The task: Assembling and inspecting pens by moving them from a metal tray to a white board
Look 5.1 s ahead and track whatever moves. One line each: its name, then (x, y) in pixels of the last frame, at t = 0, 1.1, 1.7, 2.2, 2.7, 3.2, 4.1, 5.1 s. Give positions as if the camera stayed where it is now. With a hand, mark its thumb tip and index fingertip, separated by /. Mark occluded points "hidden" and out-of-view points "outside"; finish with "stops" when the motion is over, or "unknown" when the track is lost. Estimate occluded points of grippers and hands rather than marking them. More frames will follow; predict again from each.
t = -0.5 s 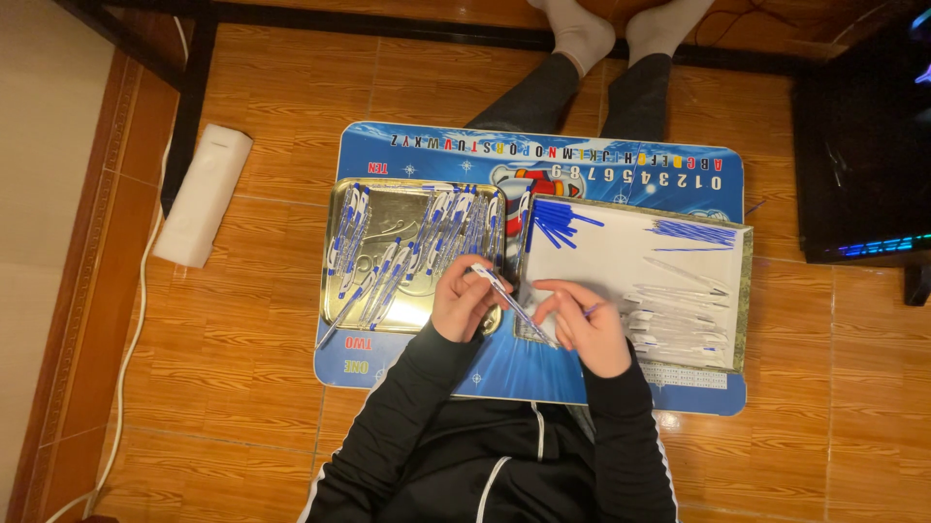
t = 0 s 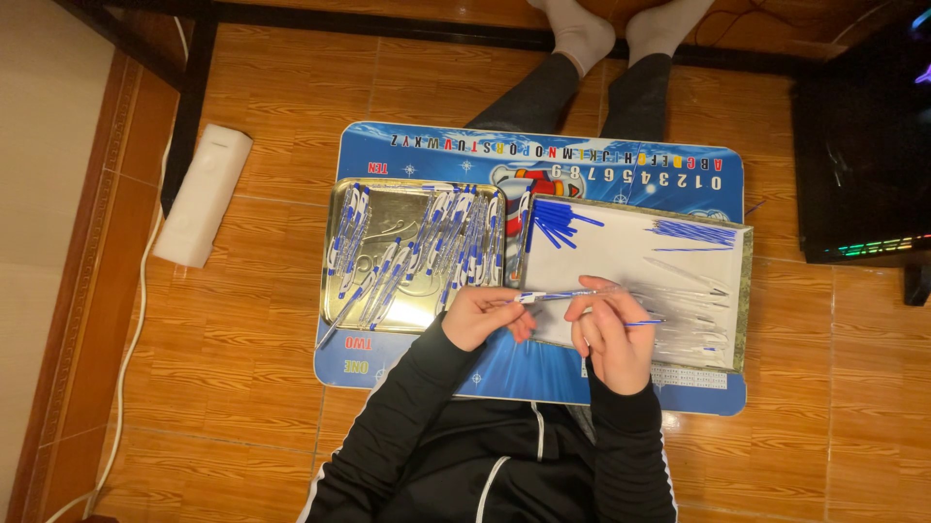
thin blue rod: (640, 323) (684, 313) (618, 314) (594, 306) (551, 320) (537, 318) (611, 304) (637, 250)
blue ink refill: hidden (521, 279) (544, 298) (540, 300) (508, 266) (508, 266) (547, 293) hidden
left hand: (517, 308)/(529, 300) (517, 298)/(534, 297) (530, 314)/(543, 302) (529, 315)/(541, 299) (503, 279)/(521, 276) (501, 277)/(520, 278) (539, 314)/(548, 306) (509, 273)/(511, 256)
right hand: (596, 299)/(578, 287) (679, 297)/(678, 301) (578, 296)/(568, 284) (558, 291)/(549, 284) (536, 317)/(533, 311) (527, 320)/(529, 317) (572, 289)/(560, 284) (638, 239)/(633, 235)

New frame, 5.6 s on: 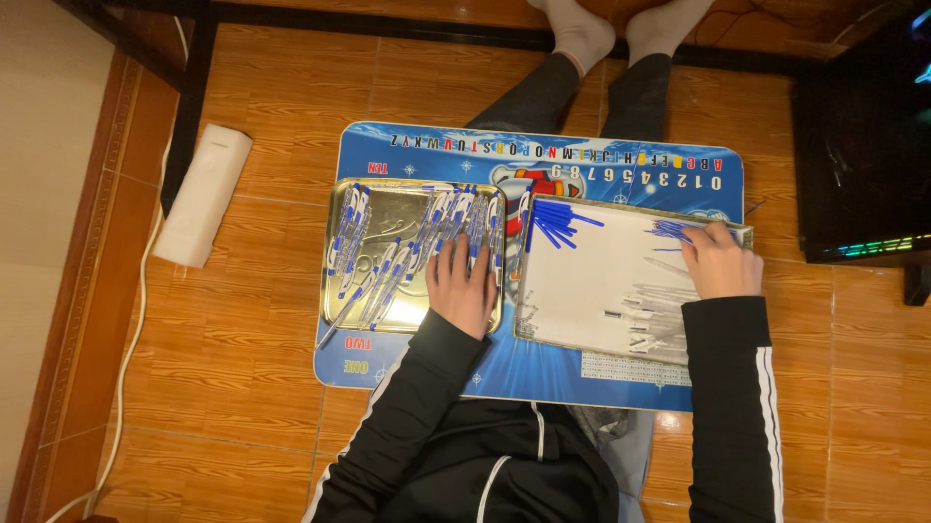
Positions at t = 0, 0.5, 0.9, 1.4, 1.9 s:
thin blue rod: (641, 254) (647, 256) (599, 291) (599, 310) (598, 331)
white and clear pen: hidden (477, 250) (499, 292) (521, 306) (517, 305)
left hand: (493, 267)/(486, 245) (473, 267)/(474, 243) (504, 296)/(507, 278) (506, 316)/(502, 288) (503, 301)/(505, 283)
right hand: (688, 244)/(689, 234) (642, 251)/(634, 247) (580, 289)/(568, 266) (573, 303)/(567, 297) (568, 307)/(550, 296)

